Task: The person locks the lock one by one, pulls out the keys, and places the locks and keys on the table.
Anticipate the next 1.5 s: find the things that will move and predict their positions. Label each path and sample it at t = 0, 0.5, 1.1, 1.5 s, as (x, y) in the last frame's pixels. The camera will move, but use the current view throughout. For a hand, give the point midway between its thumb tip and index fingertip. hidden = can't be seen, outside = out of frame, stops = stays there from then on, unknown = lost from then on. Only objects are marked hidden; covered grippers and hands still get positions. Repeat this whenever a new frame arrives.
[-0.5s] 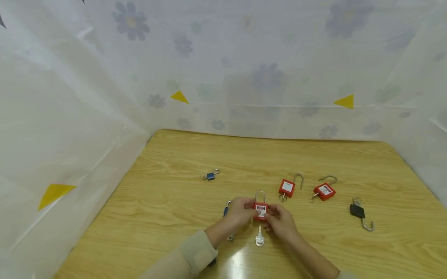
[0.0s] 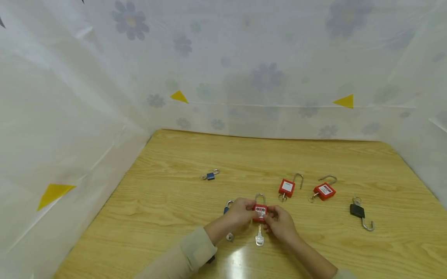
left hand: (263, 210) (253, 199) (214, 170) (215, 172)
right hand: (267, 214) (269, 209) (231, 184) (221, 182)

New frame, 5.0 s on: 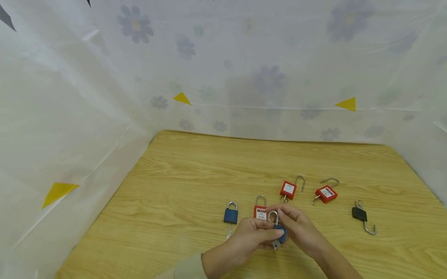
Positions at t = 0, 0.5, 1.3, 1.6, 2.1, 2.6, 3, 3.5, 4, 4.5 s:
small blue padlock: (279, 233) (274, 228) (271, 229) (270, 229) (269, 231) (265, 218) (266, 214) (267, 215) (266, 214) (262, 207)
small silver key on a ring: (276, 245) (271, 240) (267, 241) (267, 241) (266, 242) (263, 228) (265, 227) (268, 224) (265, 224) (266, 232)
left hand: (285, 231) (278, 225) (275, 225) (275, 226) (275, 227) (269, 215) (270, 212) (272, 212) (270, 210) (269, 205)
right hand: (274, 212) (279, 211) (273, 217) (273, 219) (272, 218) (278, 218) (265, 230) (268, 231) (267, 230) (268, 238)

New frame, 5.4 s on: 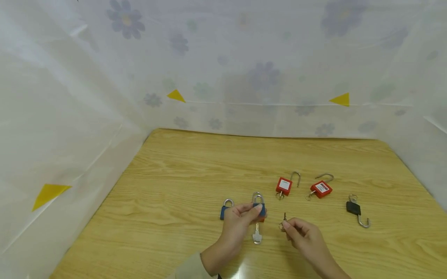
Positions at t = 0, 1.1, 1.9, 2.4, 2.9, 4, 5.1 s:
small blue padlock: (258, 209) (255, 209) (258, 212) (280, 218) (286, 214) (285, 217) (284, 217)
small silver key on a ring: (284, 222) (286, 232) stops
left hand: (264, 206) (259, 206) (262, 210) (282, 216) (285, 210) unknown
right hand: (284, 226) (293, 240) (294, 234) (285, 214) (292, 210) (290, 215) (295, 204)

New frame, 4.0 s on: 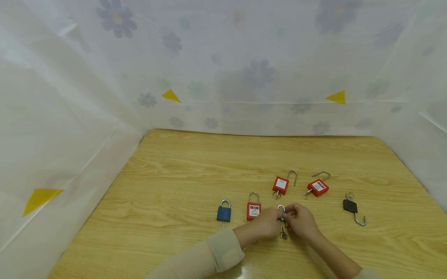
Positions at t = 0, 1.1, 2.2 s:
right hand: (286, 214) (292, 203) (286, 188)

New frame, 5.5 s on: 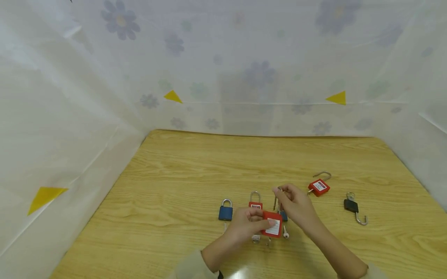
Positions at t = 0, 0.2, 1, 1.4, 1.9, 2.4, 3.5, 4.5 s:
red padlock: (272, 225) (273, 228) (273, 227) (271, 225) (265, 213) (264, 209) (266, 206) (253, 194)
silver key on a ring: (269, 242) (270, 245) (271, 243) (269, 240) (267, 234) (267, 226) (269, 226) (264, 227)
left hand: (274, 220) (276, 222) (276, 220) (274, 218) (266, 204) (265, 201) (268, 198) (254, 187)
right hand: (276, 191) (274, 191) (271, 197) (272, 195) (273, 224) (267, 228) (273, 228) (265, 231)

